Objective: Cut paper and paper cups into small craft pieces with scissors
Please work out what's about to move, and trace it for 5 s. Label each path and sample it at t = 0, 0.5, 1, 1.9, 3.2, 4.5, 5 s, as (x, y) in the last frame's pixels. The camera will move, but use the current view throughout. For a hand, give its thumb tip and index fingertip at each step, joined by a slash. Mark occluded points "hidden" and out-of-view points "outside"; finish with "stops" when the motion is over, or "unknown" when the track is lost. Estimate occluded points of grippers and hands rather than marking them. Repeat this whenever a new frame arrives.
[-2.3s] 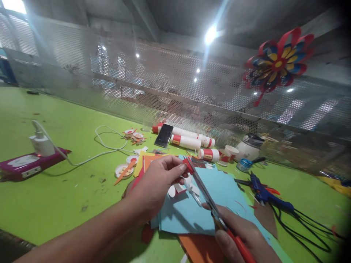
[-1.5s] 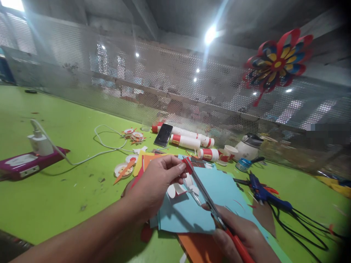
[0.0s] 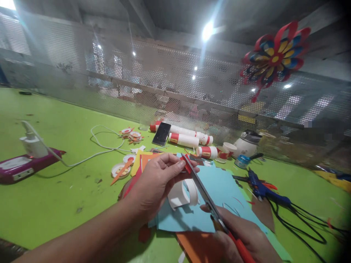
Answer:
scissors with red and yellow handles: hidden hidden hidden (243, 188) (233, 187) (241, 185) (245, 180)
cut red and white paper cup: (183, 187) (181, 178) (177, 178) (188, 187) (186, 167) (230, 188) (235, 178)
left hand: (188, 160)/(185, 167) (187, 161)/(183, 166) (180, 157)/(177, 160) (201, 213)/(201, 220) (183, 176)/(180, 177) (203, 209)/(212, 207) (187, 180)/(188, 180)

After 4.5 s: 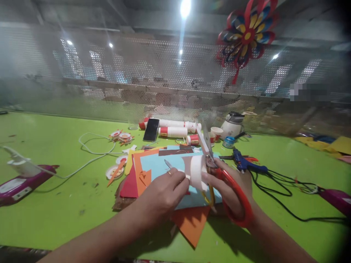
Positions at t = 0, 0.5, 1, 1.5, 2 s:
scissors with red and yellow handles: (213, 167) (221, 161) (226, 157) (221, 160) (229, 156)
cut red and white paper cup: (196, 172) (207, 162) (214, 156) (210, 161) (193, 156)
small red cup cutout with gold emblem and white back: (183, 175) (183, 175) (182, 169) (180, 163) (176, 165)
left hand: (184, 192)/(193, 188) (173, 170)/(175, 170) (185, 172)/(186, 178) (181, 161)/(178, 162) (177, 162)/(173, 165)

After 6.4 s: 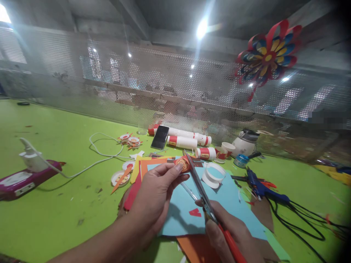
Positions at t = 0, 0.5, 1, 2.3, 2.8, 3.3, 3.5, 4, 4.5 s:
scissors with red and yellow handles: (210, 211) (210, 211) (210, 211) (212, 210) (220, 188) (226, 185) (229, 181) (226, 182) (229, 186)
small red cup cutout with gold emblem and white back: (183, 165) (183, 165) (182, 165) (179, 169) (175, 175) (171, 177) (167, 175) stops
left hand: (184, 165)/(185, 167) (184, 165)/(185, 166) (184, 165)/(185, 167) (182, 168)/(181, 172) (179, 178)/(178, 171) (168, 180)/(174, 171) (161, 170)/(167, 160) (186, 199)/(184, 204) (185, 195)/(183, 201)
right hand: (205, 218)/(195, 208) (205, 218)/(195, 211) (205, 217)/(196, 217) (206, 208)/(202, 220) (211, 188)/(212, 187) (216, 181)/(216, 179) (219, 178)/(219, 177) (220, 177)/(220, 181) (218, 185)/(222, 196)

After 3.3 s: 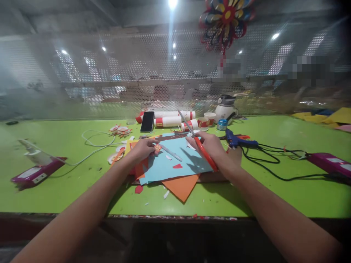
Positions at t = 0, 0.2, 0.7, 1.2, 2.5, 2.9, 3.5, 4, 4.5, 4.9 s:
scissors with red and yellow handles: (197, 140) (199, 137) (196, 138) (195, 139) hidden hidden (209, 134) (205, 132) (203, 127) (192, 133)
cut red and white paper cup: (192, 142) (192, 142) (192, 142) (192, 142) (192, 142) (192, 142) (192, 142) (195, 141) (188, 135) (180, 143)
left hand: (154, 150)/(159, 143) (147, 145)/(152, 136) (168, 159)/(169, 164) (169, 157)/(169, 163) (168, 156)/(172, 155) (171, 158)/(174, 162) (172, 159)/(176, 157) (169, 152)/(172, 158) (170, 149)/(175, 141) (174, 149)/(177, 150)
right hand: (187, 138)/(190, 139) (189, 136)/(192, 136) (189, 135)/(192, 139) (186, 140)/(192, 148) unknown

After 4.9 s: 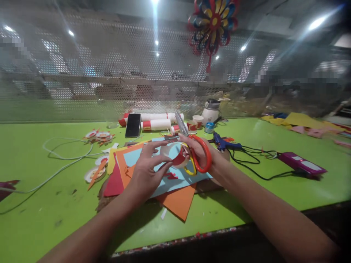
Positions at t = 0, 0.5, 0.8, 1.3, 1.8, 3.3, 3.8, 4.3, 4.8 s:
scissors with red and yellow handles: (189, 143) (191, 142) (193, 139) (185, 151) (189, 147) (176, 166) stops
cut red and white paper cup: (178, 155) (167, 146) (174, 153) (176, 174) (149, 141) (143, 140) stops
left hand: (172, 162)/(175, 163) (161, 147)/(163, 144) (156, 147)/(163, 147) (173, 167)/(170, 169) (147, 140)/(141, 143) (139, 137)/(141, 141) stops
right hand: (180, 135)/(183, 144) (177, 145)/(180, 136) (178, 150)/(178, 133) (176, 168)/(168, 152) (180, 146)/(181, 153) (171, 171)/(175, 178) (171, 172)/(171, 176) stops

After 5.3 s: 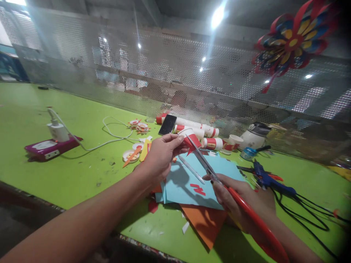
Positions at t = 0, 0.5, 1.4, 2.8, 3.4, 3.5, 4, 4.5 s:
scissors with red and yellow handles: (217, 180) (216, 181) (222, 179) (228, 190) (230, 189) (230, 187) (230, 182) (233, 185)
cut red and white paper cup: (189, 141) (189, 141) (190, 143) (186, 149) (194, 147) (195, 146) (197, 145) (196, 149)
left hand: (186, 137)/(185, 140) (185, 138)/(184, 141) (189, 142)/(185, 145) (184, 140)/(180, 143) (192, 150)/(192, 147) (192, 151)/(194, 149) (191, 147)/(183, 148) (192, 155)/(184, 154)
right hand: (210, 181)/(204, 186) (209, 183)/(206, 192) (224, 179)/(232, 202) (240, 184)/(231, 204) (237, 178)/(217, 195) (237, 178)/(215, 193) (237, 173)/(212, 186) (234, 190)/(236, 206)

